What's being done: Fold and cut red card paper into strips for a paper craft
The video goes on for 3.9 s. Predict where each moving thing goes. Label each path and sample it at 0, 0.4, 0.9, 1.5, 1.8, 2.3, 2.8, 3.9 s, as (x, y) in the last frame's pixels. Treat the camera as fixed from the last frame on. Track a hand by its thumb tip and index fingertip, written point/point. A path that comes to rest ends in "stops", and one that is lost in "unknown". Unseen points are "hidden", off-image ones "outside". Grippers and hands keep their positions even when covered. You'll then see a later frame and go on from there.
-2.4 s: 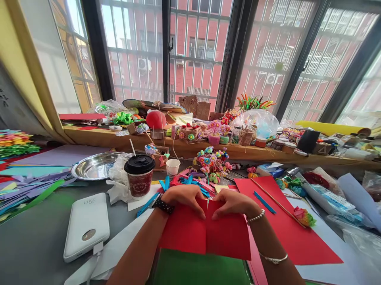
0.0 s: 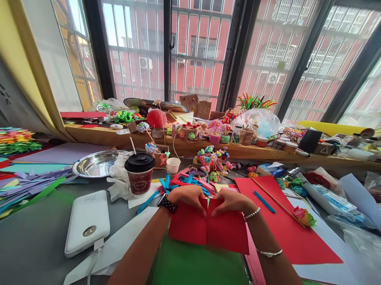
small red card sheet: (207, 226) (206, 225) (191, 229) (191, 234) (187, 235) (196, 235) (200, 232) (188, 226)
patterned plastic ruler: hidden hidden (228, 219) (223, 204) (221, 196) (226, 199) (229, 202) (206, 236)
left hand: (208, 218)/(204, 213) (204, 218)/(197, 213) (186, 223)/(188, 213) (188, 226)/(190, 214) (184, 224)/(187, 212) (192, 222)/(195, 213) (191, 217)/(196, 210) (182, 209)/(177, 211)
right hand: (213, 216)/(213, 215) (213, 217)/(214, 215) (224, 207)/(222, 203) (228, 216)/(224, 212) (229, 214)/(223, 211) (231, 203)/(229, 206) (237, 214)/(230, 203) (206, 234)/(203, 214)

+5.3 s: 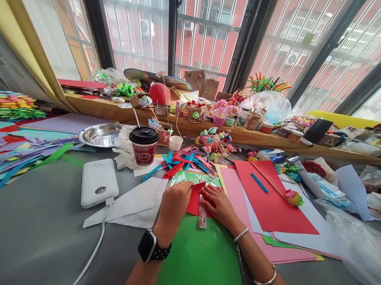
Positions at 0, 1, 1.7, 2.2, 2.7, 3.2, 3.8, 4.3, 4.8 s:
small red card sheet: (194, 198) (196, 199) (207, 196) (199, 182) (197, 178) (202, 168) (200, 169) (207, 186) (207, 186)
patterned plastic ruler: (202, 209) (203, 215) (202, 214) (203, 217) (203, 208) stops
left hand: (190, 185)/(193, 184) (191, 191)/(190, 197) (195, 197)/(197, 203) (191, 183)/(188, 190) (192, 179)/(191, 178) (193, 162)/(199, 165) (198, 168)/(200, 168) (206, 182)/(208, 180) (206, 183)/(209, 181)
right hand: (202, 201)/(199, 189) (199, 208)/(198, 189) (201, 203)/(201, 198) (202, 204)/(199, 197) (219, 173)/(206, 175) (213, 174)/(209, 162) (205, 183)/(200, 170) (211, 173)/(208, 174) (210, 173)/(208, 176)

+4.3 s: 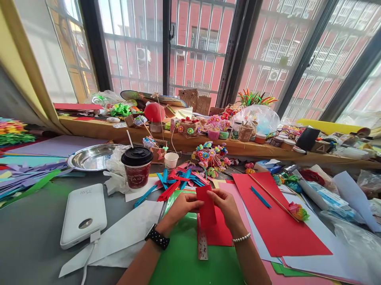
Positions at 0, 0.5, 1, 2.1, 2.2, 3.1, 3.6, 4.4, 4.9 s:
small red card sheet: (206, 207) (206, 208) (206, 208) (205, 202) (206, 205) (199, 219) (199, 216) (202, 214) (198, 219)
left hand: (205, 202)/(207, 200) (205, 204)/(208, 201) (203, 199)/(205, 198) (199, 197)/(198, 197) (200, 199)/(199, 197) (201, 205)/(200, 210) (199, 204)/(199, 208) (195, 201)/(194, 205) (200, 208)/(200, 213)
right hand: (210, 192)/(207, 193) (209, 192)/(207, 195) (208, 193)/(208, 197) (206, 196)/(207, 199) (207, 198)/(207, 201) (205, 208)/(204, 213) (208, 205)/(207, 211) (211, 203)/(211, 210) (207, 206)/(206, 212)

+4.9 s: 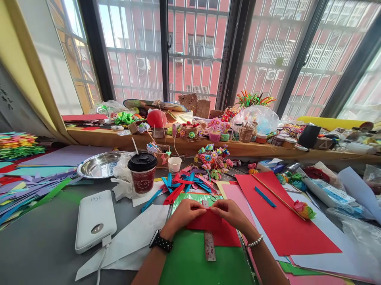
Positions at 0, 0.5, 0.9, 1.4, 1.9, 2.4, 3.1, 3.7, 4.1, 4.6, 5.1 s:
left hand: (205, 209)/(206, 214) (204, 208)/(205, 211) (203, 206)/(203, 212) (203, 203)/(203, 208) (200, 200)/(200, 206) (203, 203)/(204, 206) (205, 209)/(205, 213) (199, 199)/(201, 199) (201, 203)/(202, 209) (199, 203)/(200, 208) (206, 204)/(208, 208)
right hand: (212, 207)/(212, 213) (217, 201)/(215, 206) (213, 205)/(214, 211) (212, 204)/(212, 210) (215, 203)/(215, 209) (211, 206)/(210, 212) (208, 209)/(206, 214) (213, 204)/(213, 210) (219, 200)/(219, 205) (214, 203)/(214, 209) (213, 204)/(213, 210)

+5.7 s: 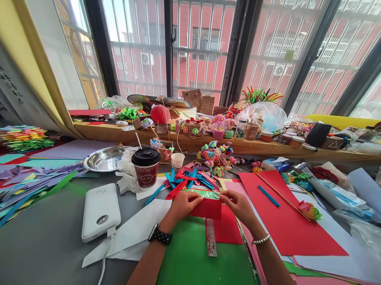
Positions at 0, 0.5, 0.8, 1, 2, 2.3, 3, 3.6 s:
small red card sheet: (205, 208) (209, 209) (204, 209) (206, 211) (208, 209) (210, 209) (210, 202) (212, 202)
left hand: (203, 197)/(205, 202) (197, 189)/(199, 190) (203, 197)/(204, 201) (205, 199)/(206, 203) (202, 197)/(203, 201) (203, 195)/(206, 195) (195, 187)/(197, 185) (214, 215)/(218, 191)
right hand: (220, 195)/(218, 198) (215, 200)/(215, 207) (222, 196)/(220, 200) (218, 196)/(215, 197) (216, 198)/(214, 202) (218, 198)/(216, 202) (221, 194)/(220, 200) (217, 195)/(215, 203)

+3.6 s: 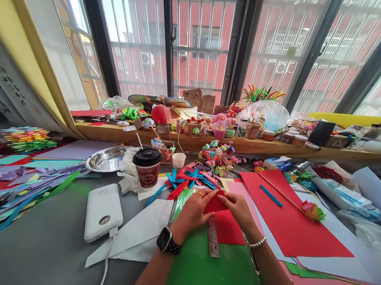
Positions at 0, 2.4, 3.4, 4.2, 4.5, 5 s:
small red card sheet: (214, 203) (199, 197) (200, 214) (201, 212) (201, 213) (208, 216)
patterned plastic ruler: (213, 236) (203, 193) (210, 221) (210, 217) (209, 220) (209, 223)
left hand: (216, 216)/(220, 192) (196, 194)/(197, 194) (199, 205)/(197, 208) (198, 205)/(198, 207) (199, 198)/(199, 202) (203, 197)/(205, 200)
right hand: (219, 195)/(217, 203) (205, 217)/(197, 211) (208, 219)/(204, 202) (207, 238)/(204, 203) (207, 232)/(204, 205) (209, 231)/(204, 207)

